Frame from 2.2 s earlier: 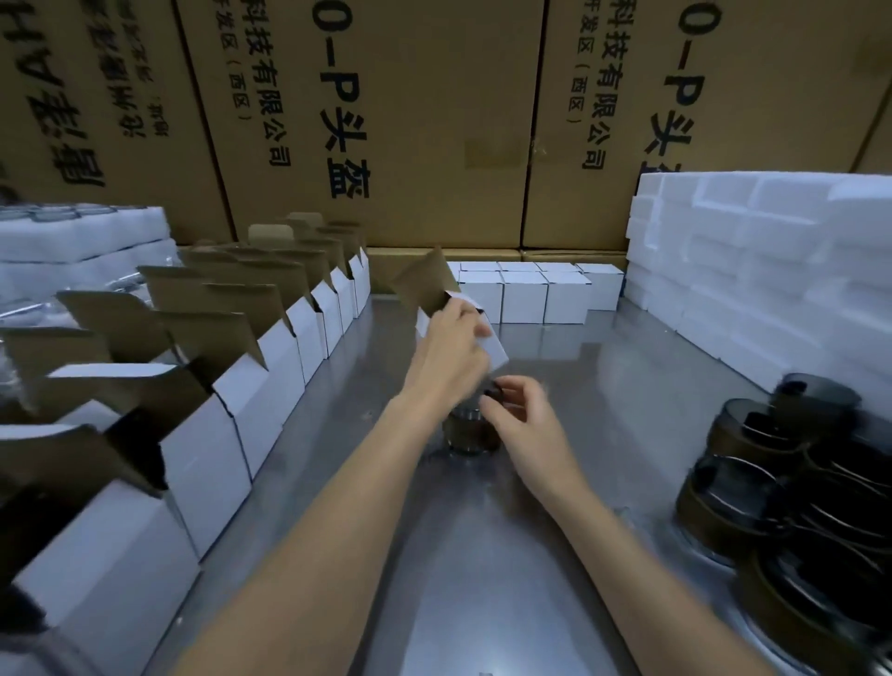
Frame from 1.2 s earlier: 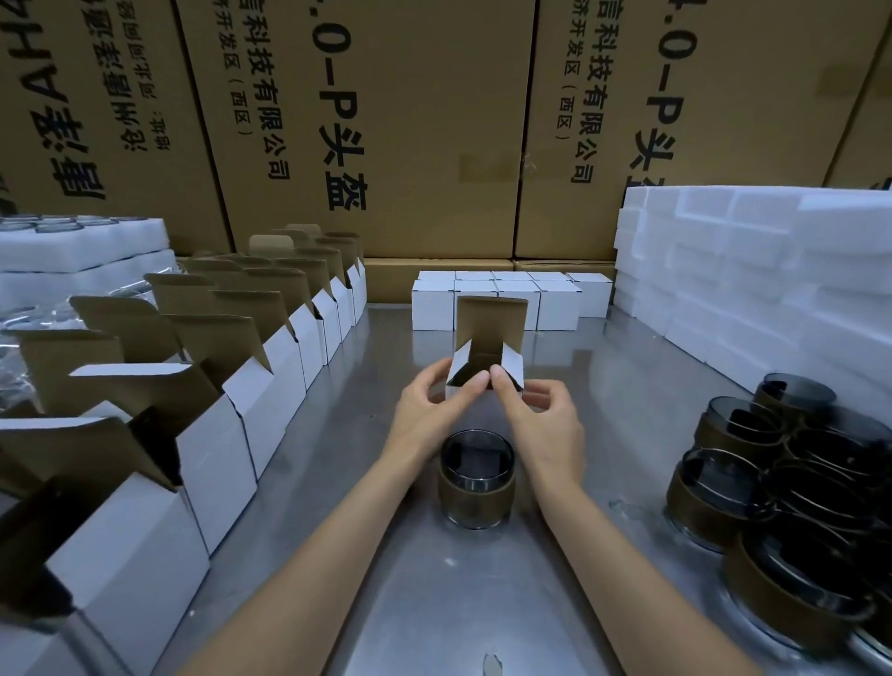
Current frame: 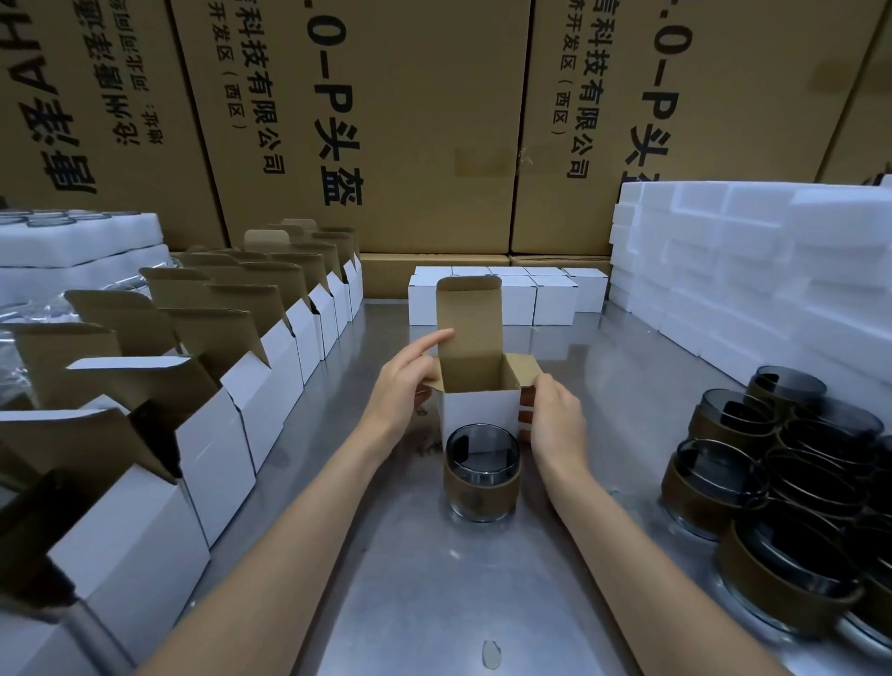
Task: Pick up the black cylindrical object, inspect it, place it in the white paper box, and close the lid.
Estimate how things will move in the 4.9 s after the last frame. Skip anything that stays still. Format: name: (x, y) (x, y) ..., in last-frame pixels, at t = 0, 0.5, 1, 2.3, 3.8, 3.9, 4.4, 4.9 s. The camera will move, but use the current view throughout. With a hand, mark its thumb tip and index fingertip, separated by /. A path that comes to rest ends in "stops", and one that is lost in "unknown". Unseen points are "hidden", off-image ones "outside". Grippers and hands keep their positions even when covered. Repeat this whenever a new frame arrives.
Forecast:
white paper box: (481, 401) (483, 399) (481, 393) (485, 411) (482, 416) (482, 418) (482, 419) (485, 401)
black glass cup with brown band: (482, 473) (482, 473) (470, 427) (481, 383) hidden hidden hidden hidden
left hand: (433, 370)/(461, 332) (439, 369)/(465, 334) (441, 365)/(463, 335) (452, 363)/(459, 332) (495, 388)/(489, 366) (499, 406)/(495, 369) (494, 390)/(499, 365) (475, 363)/(496, 357)
right hand: (536, 380)/(510, 399) (508, 335)/(516, 329) (471, 419)/(476, 418) (517, 353)/(504, 343) (495, 365)/(493, 357) (497, 364)/(495, 358) (496, 363)/(493, 364) (502, 373)/(507, 348)

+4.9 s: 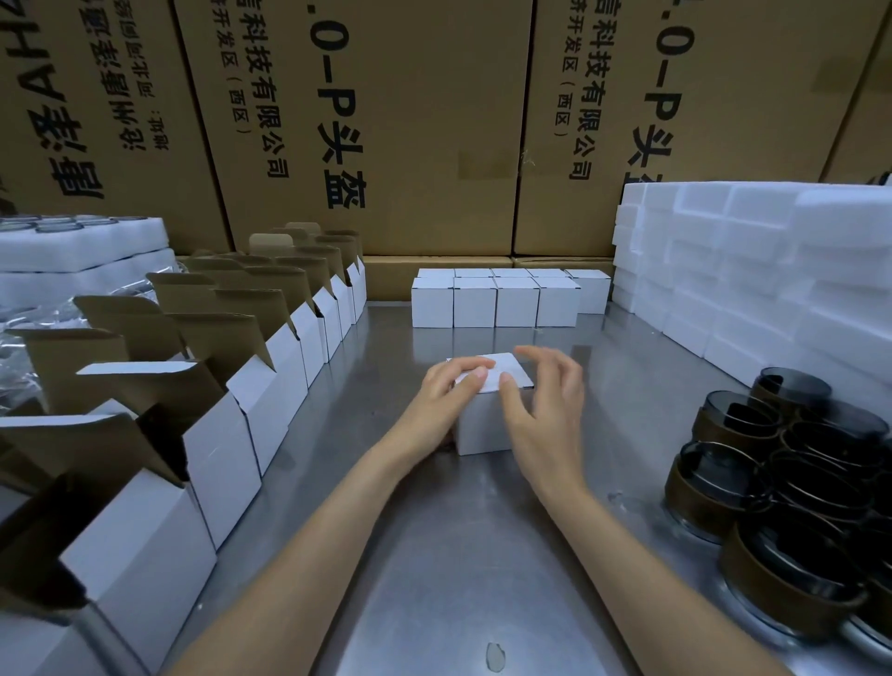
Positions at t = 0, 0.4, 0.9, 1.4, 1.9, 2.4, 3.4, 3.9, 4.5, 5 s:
white paper box: (488, 404) (540, 347) (611, 315) (601, 302) stops
black glass cup with brown band: (789, 393) (789, 393) (789, 393) (789, 393) (789, 393) (789, 393) (578, 402) (476, 406) (487, 388) (464, 371)
left hand: (478, 366)/(499, 360) (460, 328)/(457, 323) (432, 311)/(397, 299) (437, 313)/(400, 297) (449, 319)/(427, 303) (468, 383)/(479, 376) (467, 425)/(467, 401) (491, 440)/(481, 400) (481, 425)/(488, 362) (472, 365)/(476, 369)
right hand: (505, 376)/(510, 351) (526, 353)/(533, 335) (596, 311)/(618, 299) (590, 311)/(617, 289) (586, 319)/(592, 307) (557, 358)/(562, 352) (538, 362)/(550, 354) (462, 417)/(482, 367) (456, 415)/(509, 367) (470, 388)/(484, 350)

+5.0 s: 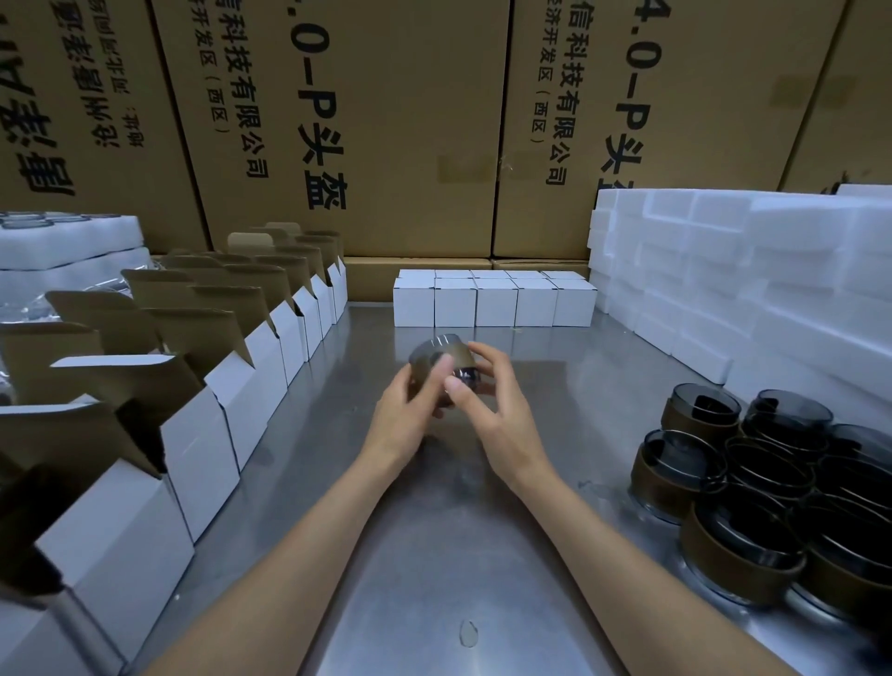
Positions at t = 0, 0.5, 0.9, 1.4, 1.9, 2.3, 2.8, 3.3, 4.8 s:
black glass cup with brown band: (443, 368) (440, 375) (453, 379) (460, 379) (479, 374) (463, 364) (468, 375) (467, 369) (480, 433)
left hand: (450, 360)/(453, 365) (425, 349)/(448, 372) (466, 377)/(427, 341) (468, 403)/(461, 343) (491, 412)/(449, 322) (465, 395)/(446, 341) (479, 405)/(456, 333) (474, 401)/(442, 338) (469, 479)/(463, 384)
right hand: (447, 381)/(460, 346) (441, 400)/(454, 351) (469, 373)/(471, 355) (470, 370)/(476, 357) (464, 376)/(498, 361) (498, 353)/(492, 357) (455, 377)/(485, 363) (464, 369)/(476, 364) (486, 411)/(497, 395)

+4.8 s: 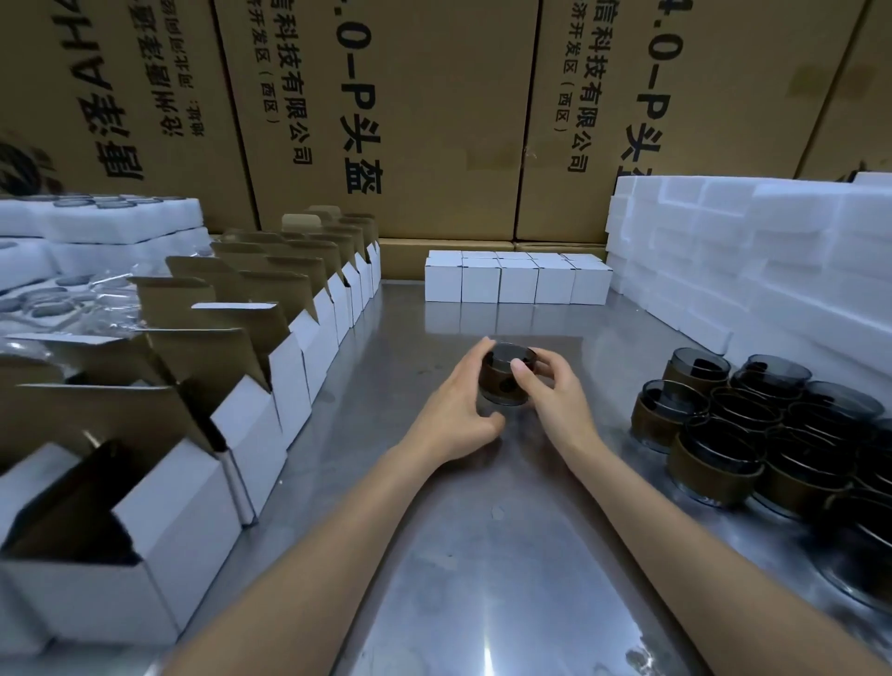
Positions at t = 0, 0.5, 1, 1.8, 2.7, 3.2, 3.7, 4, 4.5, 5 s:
black glass cup with brown band: (507, 375) (504, 396) (505, 396) (508, 396) (534, 404) (534, 404) (534, 404) (544, 401) (579, 284) (489, 360)
white paper box: (123, 544) (123, 544) (137, 552) (442, 397) (478, 400) (478, 397) (478, 398) (480, 400) (486, 402) (488, 407)
left hand: (496, 415)/(492, 340) (445, 368)/(454, 339) (134, 424)/(206, 376) (477, 294)/(497, 289) (445, 336)/(448, 332) (440, 364)/(455, 333) (444, 361)/(461, 329) (449, 360)/(462, 328) (454, 365)/(467, 330) (456, 369)/(469, 334)
right hand: (511, 361)/(520, 350) (521, 383)/(530, 366) (528, 378)/(531, 368) (530, 378)/(532, 369) (504, 353)/(526, 341) (544, 360)/(525, 349) (546, 360)/(526, 348) (536, 380)/(526, 348) (572, 312)/(579, 306) (498, 373)/(495, 375)

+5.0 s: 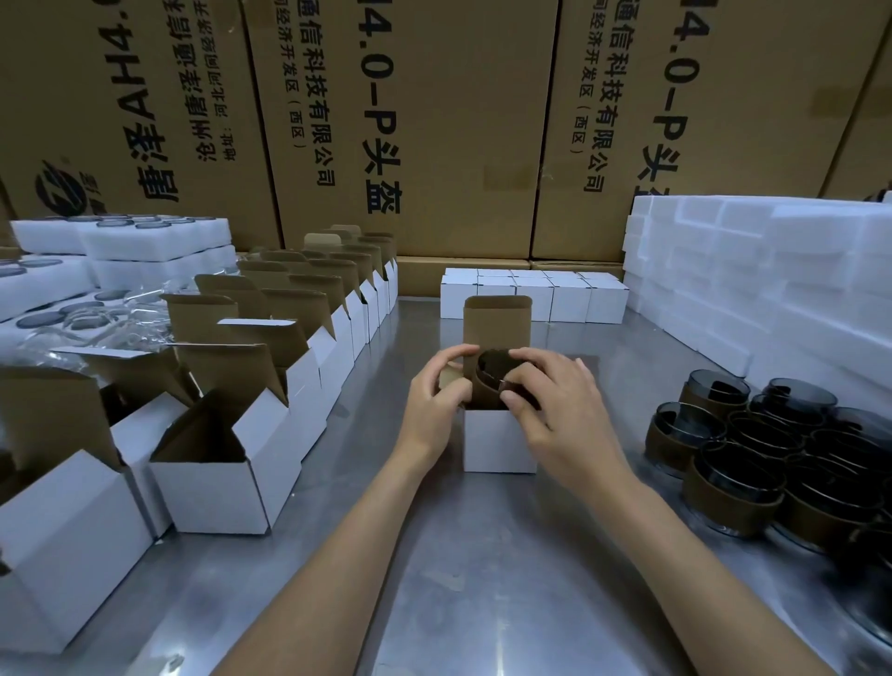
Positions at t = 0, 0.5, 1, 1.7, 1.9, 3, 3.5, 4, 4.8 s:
white paper box: (499, 425) (507, 425) (500, 434) (504, 435) (505, 435) (502, 431) (490, 385) (456, 319) (462, 304)
left hand: (467, 387)/(481, 353) (439, 350)/(487, 344) (503, 372)/(481, 359) (512, 393)/(486, 393) (526, 429)/(513, 388) (478, 364)/(493, 375) (492, 412)/(486, 374) (449, 336)/(433, 302) (456, 320)/(438, 309)
right hand: (509, 392)/(505, 393) (588, 362)/(569, 345) (516, 398)/(520, 349) (538, 392)/(523, 390) (540, 381)/(519, 390) (533, 389)/(527, 390) (511, 398)/(508, 370) (485, 393)/(489, 397) (479, 427)/(487, 422)

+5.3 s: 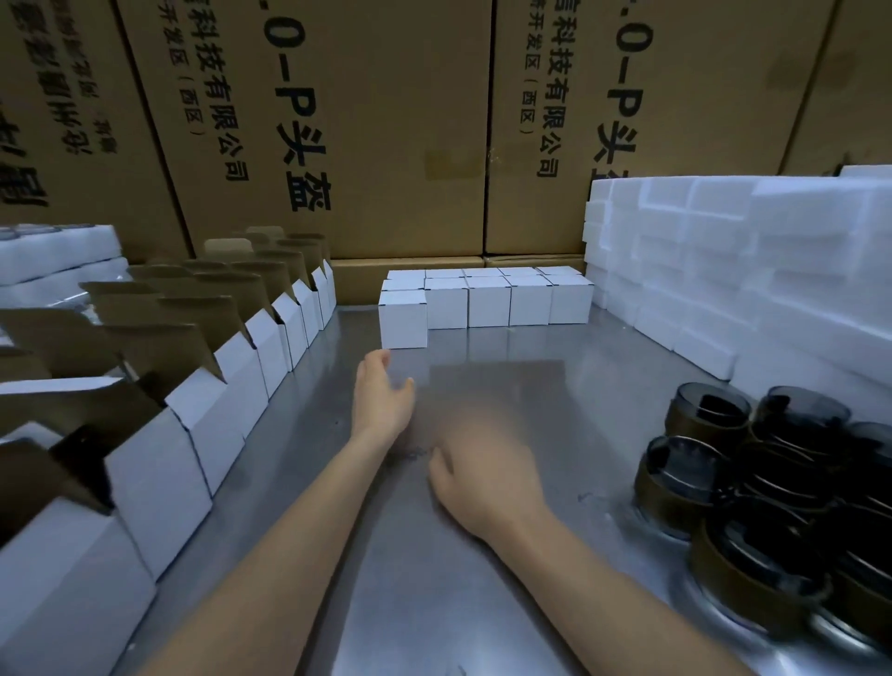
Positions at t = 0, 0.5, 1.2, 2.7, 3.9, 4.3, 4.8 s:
black glass cup with brown band: (683, 485) (683, 485) (523, 455) (450, 423) (450, 421) (469, 417) (465, 433)
left hand: (408, 377)/(387, 351) (415, 462)/(425, 440) (450, 506)/(470, 439) (464, 467)/(446, 395) (462, 456)/(434, 386) (472, 461)/(420, 370) (465, 462)/(445, 383)
right hand: (437, 439)/(441, 437) (544, 452)/(557, 415) (434, 474)/(425, 469) (408, 463)/(458, 385) (467, 455)/(465, 386) (485, 398)/(464, 398) (439, 434)/(484, 385)

